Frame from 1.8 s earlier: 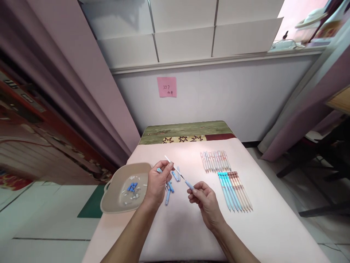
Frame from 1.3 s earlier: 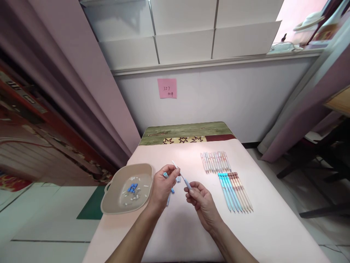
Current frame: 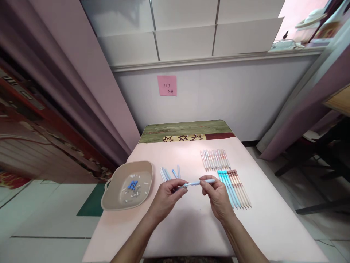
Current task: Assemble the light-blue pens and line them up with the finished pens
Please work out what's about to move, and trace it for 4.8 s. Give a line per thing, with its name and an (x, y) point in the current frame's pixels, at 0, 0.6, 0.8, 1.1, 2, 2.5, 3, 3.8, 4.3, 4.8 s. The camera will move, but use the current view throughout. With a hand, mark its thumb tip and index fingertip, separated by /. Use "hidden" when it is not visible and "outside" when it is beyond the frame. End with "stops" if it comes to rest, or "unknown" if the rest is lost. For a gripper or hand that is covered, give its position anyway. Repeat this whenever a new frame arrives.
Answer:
light-blue pen: (203, 183) (192, 193) (191, 196) (192, 202) (189, 207) (191, 210) (187, 212) (190, 216) (193, 203) (189, 206)
light-blue upper pen barrel: (182, 186) (176, 191) (177, 193) (182, 199) (179, 201) (181, 201) (181, 203) (185, 206) (191, 191) (185, 196)
left hand: (187, 189)/(190, 187) (181, 193)/(181, 191) (182, 193)/(181, 191) (186, 199)/(186, 197) (186, 204)/(187, 202) (187, 206)/(188, 204) (188, 207)/(188, 210) (191, 212)/(190, 215) (144, 191)/(143, 189) (137, 184)/(136, 183)
right hand: (201, 181)/(201, 180) (197, 196)/(198, 193) (196, 201)/(197, 198) (196, 206)/(197, 205) (195, 216)/(197, 216) (194, 216)/(197, 215) (190, 220)/(191, 228) (191, 222)/(195, 227) (193, 207)/(191, 207) (189, 210)/(188, 212)

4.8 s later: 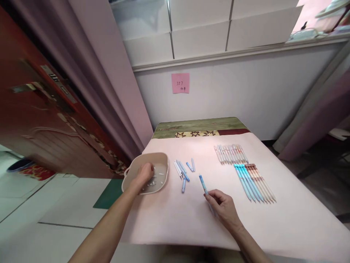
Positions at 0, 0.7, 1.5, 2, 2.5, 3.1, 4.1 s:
light-blue pen: (206, 193) (206, 206) (206, 208) (213, 201) (237, 174) (236, 174) (238, 185)
light-blue upper pen barrel: (202, 183) (200, 195) (200, 196) (209, 190) (235, 168) (234, 169) (235, 174)
small blue push cap: hidden (194, 182) (196, 187) (205, 181) (233, 163) (233, 164) (232, 166)
left hand: (153, 172)/(153, 171) (194, 178)/(191, 178) (198, 184)/(194, 182) (205, 182)/(201, 178) (205, 195)/(204, 196) (204, 198)/(205, 200) (183, 191)/(183, 186)
right hand: (207, 196)/(206, 199) (209, 215)/(206, 211) (208, 216)/(206, 211) (218, 208)/(218, 209) (242, 183)/(243, 184) (238, 181)/(241, 182) (188, 178)/(191, 179)

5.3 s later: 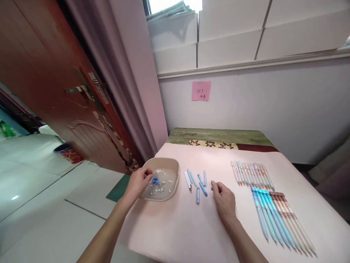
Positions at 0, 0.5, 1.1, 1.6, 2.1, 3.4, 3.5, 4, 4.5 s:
light-blue upper pen barrel: (203, 189) (203, 189) (203, 189) (203, 189) (203, 187) (207, 182) stops
small white clicker part: hidden hidden hidden hidden (174, 175) (201, 178) stops
left hand: (151, 175)/(152, 175) (151, 180)/(158, 178) (164, 181)/(166, 180) (168, 172)/(168, 174) (175, 177)/(173, 174) (201, 178)/(200, 177) stops
right hand: (214, 183)/(215, 195) (212, 183)/(214, 195) (212, 180)/(215, 192) (208, 183)/(203, 179) (205, 188)/(207, 191) (213, 183)/(208, 184) (213, 183)/(208, 184) (210, 186)/(206, 188) (210, 187)/(209, 189)

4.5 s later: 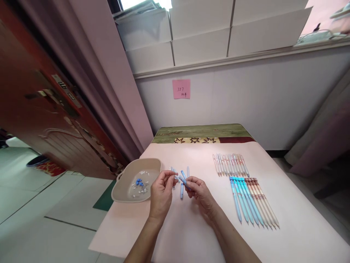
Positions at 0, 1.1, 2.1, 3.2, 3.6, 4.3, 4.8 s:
small white clicker part: hidden hidden hidden hidden hidden (172, 171) (185, 170)
left hand: (175, 175)/(176, 175) (179, 183)/(182, 176) (189, 188)/(188, 186) (136, 184)/(138, 185) (128, 197)/(133, 197) (171, 171)/(171, 171) (186, 171)/(184, 170)

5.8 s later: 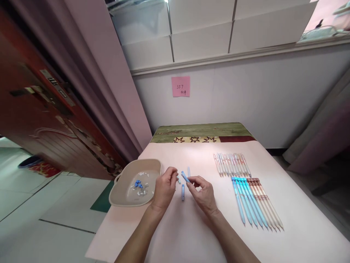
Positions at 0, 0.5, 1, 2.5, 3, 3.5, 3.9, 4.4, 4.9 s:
light-blue upper pen barrel: (187, 180) (185, 180) (186, 179) (190, 174) (191, 174) (192, 174) (188, 178) (189, 179) (186, 183)
left hand: (178, 174)/(180, 174) (180, 177)/(185, 175) (185, 178)/(183, 170) (159, 173)/(158, 170) (174, 184)/(171, 185) (174, 184)/(174, 189) (176, 188)/(175, 193) (165, 180)/(168, 180) (166, 179)/(169, 182)

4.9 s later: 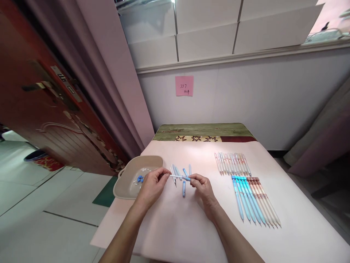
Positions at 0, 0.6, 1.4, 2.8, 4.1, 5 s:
light-blue upper pen barrel: (187, 179) (182, 185) (186, 189) (201, 180) (201, 179) (197, 183)
light-blue upper pen barrel: (184, 189) (184, 189) hidden (185, 182) hidden (184, 187)
white ink refill: (177, 176) (177, 170) (182, 174) (204, 163) (205, 162) (198, 165)
left hand: (169, 174)/(171, 177) (181, 170)/(178, 174) (188, 177)/(184, 179) (186, 184)/(183, 189) (191, 171)/(191, 168) (183, 176)/(182, 175)
right hand: (190, 180)/(187, 180) (183, 191)/(182, 187) (185, 182)/(181, 182) (203, 168)/(200, 171) (204, 167)/(200, 169) (199, 170)/(195, 173)

